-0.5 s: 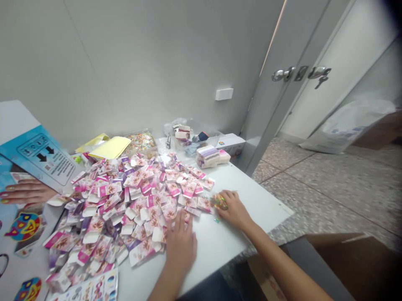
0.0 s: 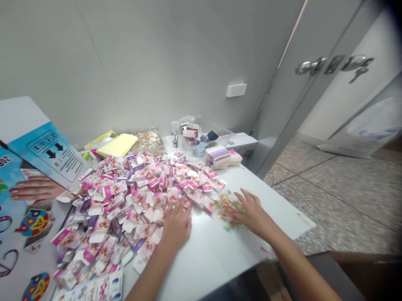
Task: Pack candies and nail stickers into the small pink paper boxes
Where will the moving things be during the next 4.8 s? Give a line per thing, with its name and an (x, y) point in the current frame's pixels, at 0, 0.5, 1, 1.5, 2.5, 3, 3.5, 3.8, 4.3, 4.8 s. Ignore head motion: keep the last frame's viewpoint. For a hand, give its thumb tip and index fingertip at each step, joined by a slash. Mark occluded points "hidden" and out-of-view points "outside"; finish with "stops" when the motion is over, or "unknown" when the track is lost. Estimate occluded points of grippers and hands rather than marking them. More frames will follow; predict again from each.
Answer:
handful of wrapped candies: (227, 209) (240, 212) stops
pile of small pink boxes: (129, 209) (126, 205) (126, 204) (133, 204) (146, 193) (150, 197) (140, 198) stops
nail sticker sheet: hidden hidden hidden hidden hidden hidden outside outside outside (198, 293)
left hand: (191, 218)/(193, 204) (184, 189)/(185, 180) (181, 169)/(180, 162) (195, 207)/(191, 193) (163, 222)/(154, 205) (153, 264)/(155, 235) outside outside (152, 283)/(174, 287) (194, 279)/(185, 263)
right hand: (231, 211)/(234, 194) (212, 216)/(212, 202) (182, 207)/(188, 193) (188, 220)/(184, 202) (175, 215)/(174, 199) (162, 249)/(161, 244) (109, 297)/(123, 293) (127, 292)/(128, 299) outside (198, 299)/outside

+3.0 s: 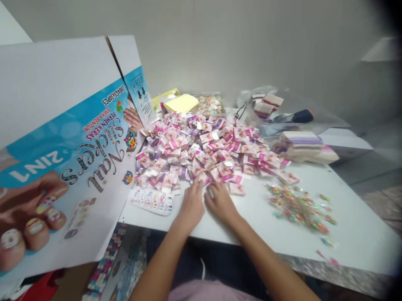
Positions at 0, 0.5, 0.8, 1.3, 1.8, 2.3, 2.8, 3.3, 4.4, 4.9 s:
nail sticker sheet: hidden (151, 201) (161, 208) (221, 228) (242, 232) (293, 212) (284, 225) (275, 240) (271, 221) (298, 214)
small pink paper box: hidden hidden hidden hidden hidden (217, 173) (217, 174) (223, 207) (234, 213) (269, 201)
small clear candy packet: hidden hidden hidden hidden hidden hidden (283, 217) (277, 234) (254, 215) (283, 209)
left hand: (198, 198)/(205, 181) (184, 276)/(190, 263) (161, 241)/(142, 233) (210, 205)/(223, 217) (236, 224)/(229, 210) (224, 188)/(225, 177) (225, 187)/(225, 179) (229, 207)/(223, 199) (250, 217)/(244, 215) (289, 210)/(275, 204)
right hand: (207, 193)/(205, 190) (165, 200)/(173, 204) (181, 203)/(181, 207) (224, 268)/(218, 243) (249, 233)/(232, 231) (297, 221)/(283, 206) (258, 238)/(266, 219) (287, 257)/(267, 243) (259, 214)/(261, 213) (287, 209)/(296, 207)

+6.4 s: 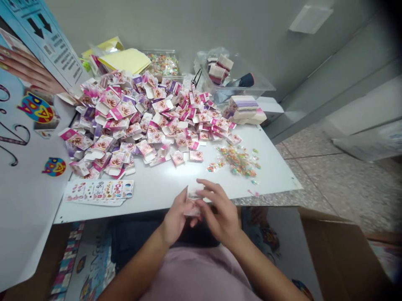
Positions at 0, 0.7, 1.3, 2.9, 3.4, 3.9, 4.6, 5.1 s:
small pink paper box: (193, 206) (183, 215) (180, 215) (249, 133) stops
nail sticker sheet: hidden hidden hidden hidden hidden (94, 191) (181, 194) (183, 233)
left hand: (195, 198)/(201, 196) (172, 194)/(184, 198) (178, 194)/(184, 207) (175, 184)/(174, 187) (175, 188)/(176, 190) unknown
right hand: (202, 202)/(196, 192) (183, 204)/(180, 202) (180, 201)/(181, 207) unknown

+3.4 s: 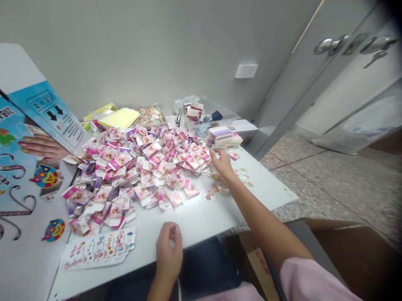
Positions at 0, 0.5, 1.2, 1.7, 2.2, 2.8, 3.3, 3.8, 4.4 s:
nail sticker sheet: hidden (97, 249) (183, 234) (191, 281) (196, 251) (207, 235) (203, 234) (204, 228) (198, 227)
right hand: (209, 151)/(212, 151) (130, 252)/(114, 248) (188, 206)/(182, 204) (198, 246)/(181, 239) (194, 248)/(188, 244) (211, 223)/(204, 225) (203, 226)/(205, 239) (204, 228)/(205, 237) (201, 227)/(200, 235)

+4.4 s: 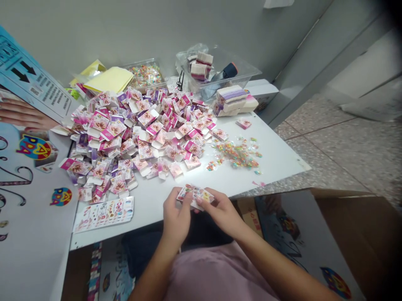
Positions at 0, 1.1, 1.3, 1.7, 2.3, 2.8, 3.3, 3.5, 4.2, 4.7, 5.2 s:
nail sticker sheet: (195, 197) (217, 175) (217, 174) (216, 170) (215, 164) (196, 196) (198, 202) (196, 205) hidden hidden hidden
small pink paper box: (175, 170) (175, 170) (179, 174) (186, 177) (186, 197) (189, 203) (185, 211) (189, 218) (188, 221) (178, 210) (176, 218)
small clear candy packet: (211, 166) (211, 166) (211, 167) (212, 167) (210, 165) (195, 198) (192, 203) hidden hidden hidden hidden
left hand: (190, 191)/(191, 197) (188, 187)/(188, 181) (194, 191)/(188, 175) (181, 194)/(195, 180) (189, 198)/(187, 195) (205, 210)/(201, 203) (188, 203)/(191, 209) (182, 201)/(194, 221) (180, 201)/(194, 219) (171, 199)/(177, 198) (173, 205)/(177, 207)
right hand: (198, 198)/(197, 204) (217, 187)/(208, 178) (212, 174)/(208, 166) (208, 171)/(209, 165) (215, 165)/(212, 156) (195, 200)/(189, 191) (192, 201)/(191, 197) (193, 208)/(188, 206) (190, 211)/(177, 216) (177, 225)/(171, 205) (174, 219)/(166, 210)

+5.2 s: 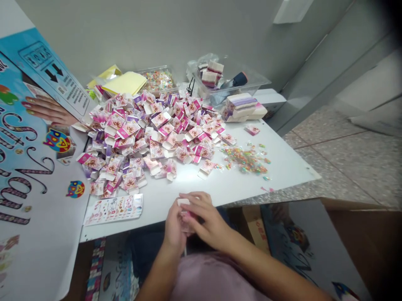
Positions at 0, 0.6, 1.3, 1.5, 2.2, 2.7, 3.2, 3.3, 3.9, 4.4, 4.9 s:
nail sticker sheet: hidden hidden (113, 211) (107, 213) (164, 233) (183, 215) (227, 179) (235, 159) (229, 164) (209, 190) (197, 209)
small pink paper box: (207, 167) (207, 167) (207, 167) (207, 167) (207, 167) (207, 167) (207, 167) (207, 167) (183, 198) (196, 215) (196, 221)
small clear candy packet: hidden hidden hidden hidden hidden (219, 166) (219, 166) (219, 166) (222, 168) (205, 195) (199, 217)
left hand: (185, 203)/(187, 205) (176, 196)/(189, 198) (150, 228)/(162, 227) (134, 246)/(148, 242) (159, 209)/(179, 213) (173, 203)/(178, 212) (203, 179)/(203, 180) (211, 174)/(206, 168) (190, 202)/(189, 186) (190, 196)/(203, 218) (210, 224)/(208, 218)
right hand: (186, 216)/(178, 207) (190, 213)/(185, 214) (172, 194)/(172, 193) (137, 210)/(127, 210) (180, 223)/(164, 222) (185, 214)/(185, 205) (228, 183)/(222, 180) (232, 175)/(223, 169) (228, 166)/(223, 167) (209, 186)/(208, 186) (194, 209)/(191, 201)

